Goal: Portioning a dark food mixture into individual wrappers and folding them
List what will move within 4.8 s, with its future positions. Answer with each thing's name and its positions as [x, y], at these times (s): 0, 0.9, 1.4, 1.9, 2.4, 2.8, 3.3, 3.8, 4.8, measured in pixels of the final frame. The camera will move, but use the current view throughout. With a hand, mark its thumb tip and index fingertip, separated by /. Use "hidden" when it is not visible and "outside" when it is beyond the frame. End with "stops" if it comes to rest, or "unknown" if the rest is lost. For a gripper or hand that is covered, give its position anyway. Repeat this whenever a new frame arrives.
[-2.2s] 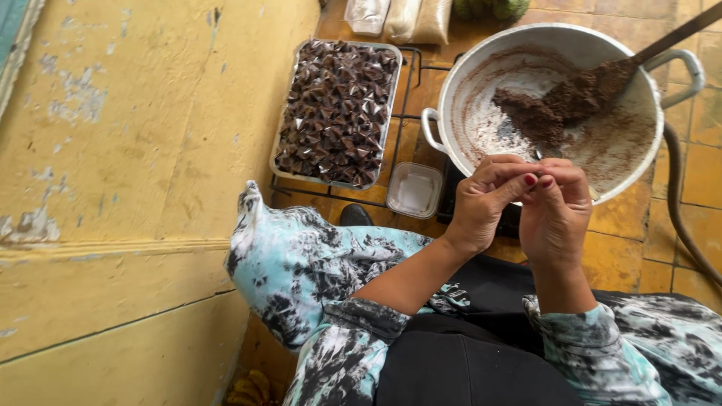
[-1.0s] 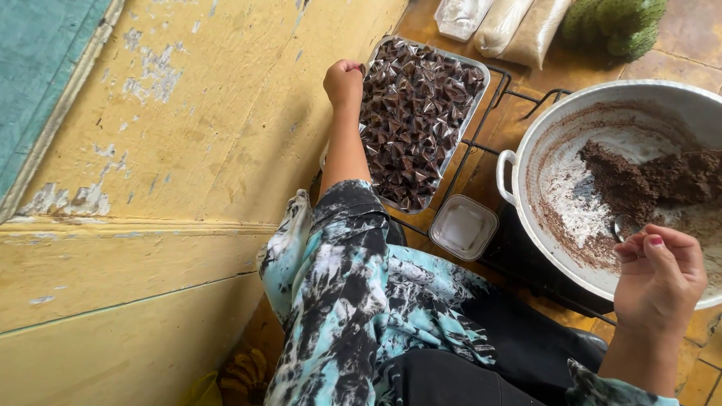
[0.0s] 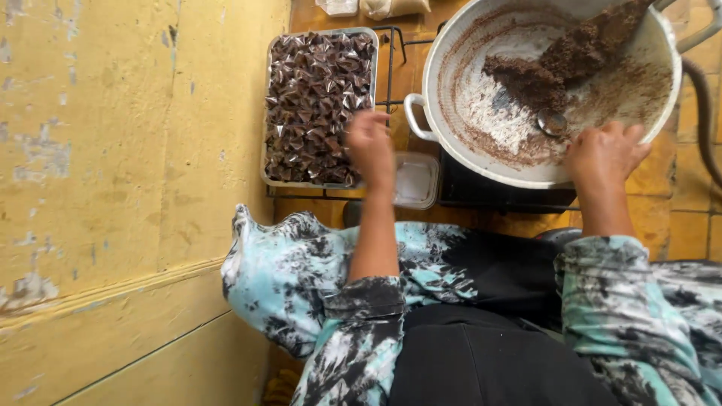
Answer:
small metal spoon: [567, 138] [602, 115] [577, 97] [575, 106] [570, 113] [566, 114] [553, 122] [543, 123] [492, 145]
clear plastic wrapper with dark filling: hidden hidden hidden hidden hidden hidden [416, 178] [418, 166] [456, 136]
left hand: [371, 120]/[384, 115] [418, 192]/[415, 175] [408, 184]/[409, 181] [407, 182]/[410, 184] [407, 185]/[407, 169] [404, 185]/[406, 173] [412, 185]/[421, 181] [410, 175]/[422, 157] [459, 147]/[446, 111]
right hand: [571, 143]/[581, 141] [626, 160]/[616, 132] [589, 127]/[581, 121] [590, 127]/[580, 123] [588, 130]/[576, 127] [587, 127]/[574, 125] [573, 133]/[562, 130] [564, 145]/[555, 133] [505, 166]/[503, 145]

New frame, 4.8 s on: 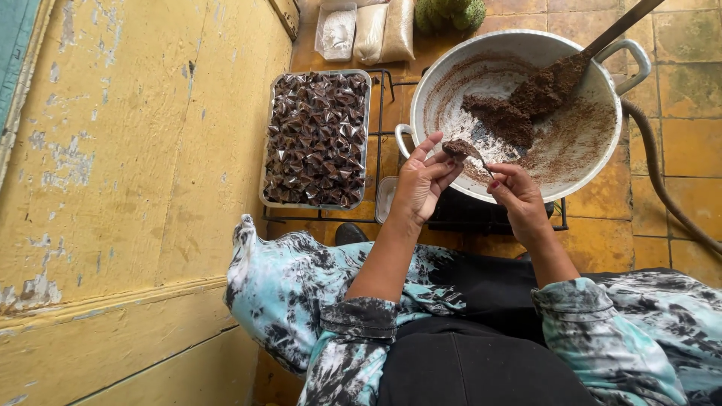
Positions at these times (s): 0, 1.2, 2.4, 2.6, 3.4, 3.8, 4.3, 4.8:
small metal spoon: [482, 162] [529, 171] [543, 162] stops
clear plastic wrapper with dark filling: [450, 156] [464, 176] [472, 188] [471, 191] [474, 190] [466, 195] [469, 189] [485, 189]
left hand: [453, 164]/[441, 135] [451, 185]/[446, 155] [458, 180]/[463, 176] [459, 180]/[464, 177] [458, 185]/[458, 167] [452, 185]/[461, 168] [450, 181]/[459, 163] [483, 194]/[483, 173]
right hand: [493, 181]/[491, 163] [541, 176]/[541, 174] [491, 194]/[480, 174] [487, 195]/[478, 180] [487, 187]/[488, 174] [478, 199]/[474, 186] [480, 193]/[477, 175] [495, 190]/[485, 172]

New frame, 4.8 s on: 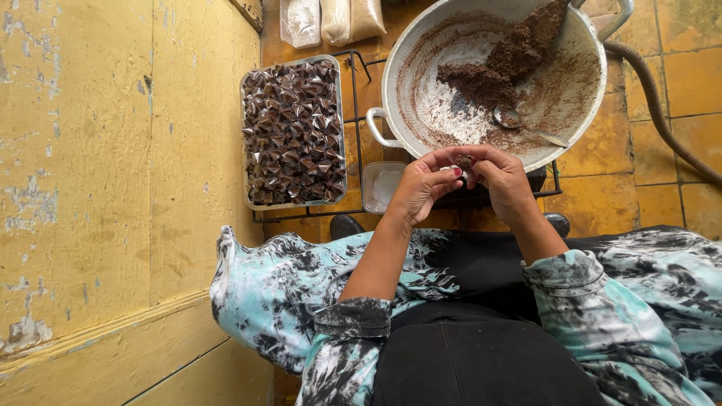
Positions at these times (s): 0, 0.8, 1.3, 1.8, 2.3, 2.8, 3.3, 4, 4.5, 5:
clear plastic wrapper with dark filling: [463, 166] [468, 162] [457, 156] [472, 166] [491, 184] [471, 165] [481, 170] [486, 185] [487, 195] [476, 168]
left hand: [461, 171]/[459, 149] [460, 164]/[468, 149] [454, 154]/[459, 141] [446, 149]/[471, 152] [485, 183]/[493, 160] [466, 169]/[467, 147] [467, 175]/[472, 158] [478, 188]/[485, 170] [488, 205]/[492, 179] [461, 169]/[468, 149]
right hand: [473, 165]/[461, 148] [484, 155]/[486, 147] [474, 162]/[475, 157] [495, 156]/[496, 154] [503, 157]/[500, 149] [486, 169]/[492, 161] [508, 165]/[509, 150] [510, 186]/[473, 150] [507, 192]/[469, 147] [477, 179]/[491, 163]

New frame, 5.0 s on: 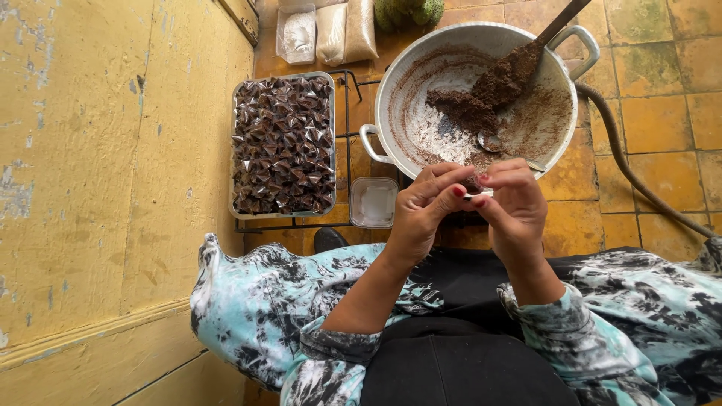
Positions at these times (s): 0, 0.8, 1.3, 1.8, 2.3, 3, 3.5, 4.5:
left hand: [462, 186]/[467, 168] [459, 182]/[464, 179] [455, 177]/[460, 167] [463, 185]/[469, 175] [474, 192]/[476, 179] [455, 177]/[458, 164] [467, 185]/[466, 173] [465, 189]/[465, 174]
right hand: [474, 196]/[487, 183] [488, 188]/[484, 173] [473, 193]/[477, 172] [479, 192]/[487, 180] [493, 190]/[490, 183] [489, 176]/[482, 172] [489, 181]/[488, 180] [486, 182]/[486, 180]

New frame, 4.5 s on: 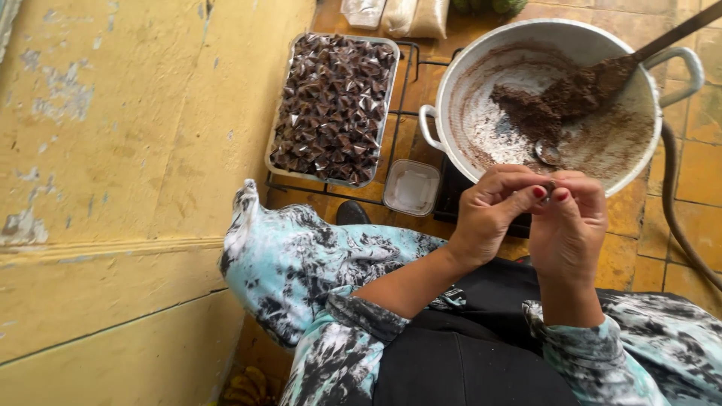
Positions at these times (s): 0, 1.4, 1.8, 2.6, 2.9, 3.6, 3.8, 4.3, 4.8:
small metal spoon: [562, 166] [562, 166] [562, 166] [562, 166] [562, 166] [571, 152] [575, 149] [573, 143] [550, 133]
clear plastic wrapper with dark filling: [547, 189] [284, 47] [295, 74] hidden hidden hidden hidden hidden hidden
left hand: [538, 195]/[543, 180] [286, 59]/[285, 47] [284, 80]/[294, 71] [299, 44]/[305, 28] [393, 127]/[403, 122] [405, 189]/[410, 179] [423, 196]/[421, 181] [422, 189]/[424, 195] [416, 191]/[422, 188]
right hand: [563, 193]/[562, 191] [556, 159]/[555, 154] [546, 153]/[544, 150] [576, 157]/[573, 152] [570, 178]/[577, 174] [585, 177]/[590, 184] [590, 175]/[593, 181] [584, 170]/[585, 156] [563, 162]/[556, 147]

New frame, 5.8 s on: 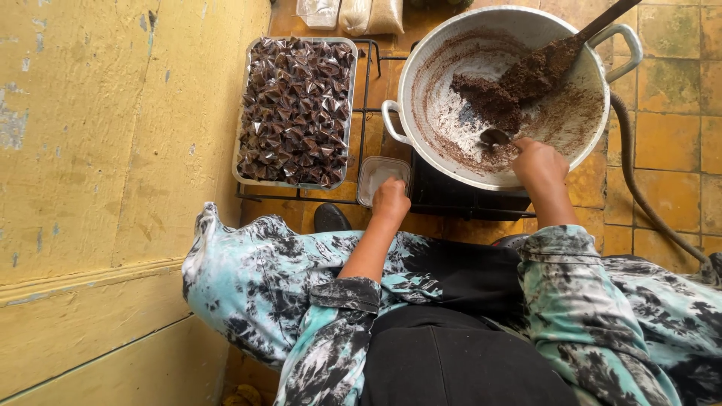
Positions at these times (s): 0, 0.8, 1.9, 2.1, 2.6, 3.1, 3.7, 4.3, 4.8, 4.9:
small metal spoon: [508, 141] [474, 134] [456, 151] [465, 147] [459, 161] [467, 154] [522, 157] [544, 159] stops
clear plastic wrapper with dark filling: hidden [397, 153] [419, 141] [418, 140] [420, 152] [427, 144] [436, 151] [448, 168] [445, 168] [451, 163]
left hand: [397, 195]/[403, 192] [389, 157]/[389, 135] [422, 149]/[408, 116] [419, 150]/[407, 120] [420, 161]/[412, 128] [424, 155]/[415, 121] [418, 146]/[419, 131] [434, 159]/[437, 155] [429, 165]/[436, 155] [435, 168]/[441, 150]
right hand: [521, 157]/[514, 148] [493, 156]/[483, 143] [472, 171]/[467, 156] [481, 167]/[476, 152] [473, 174]/[470, 157] [479, 172]/[475, 157] [542, 176]/[533, 167] [461, 177]/[459, 161] [470, 174]/[452, 158] [472, 172]/[456, 153]

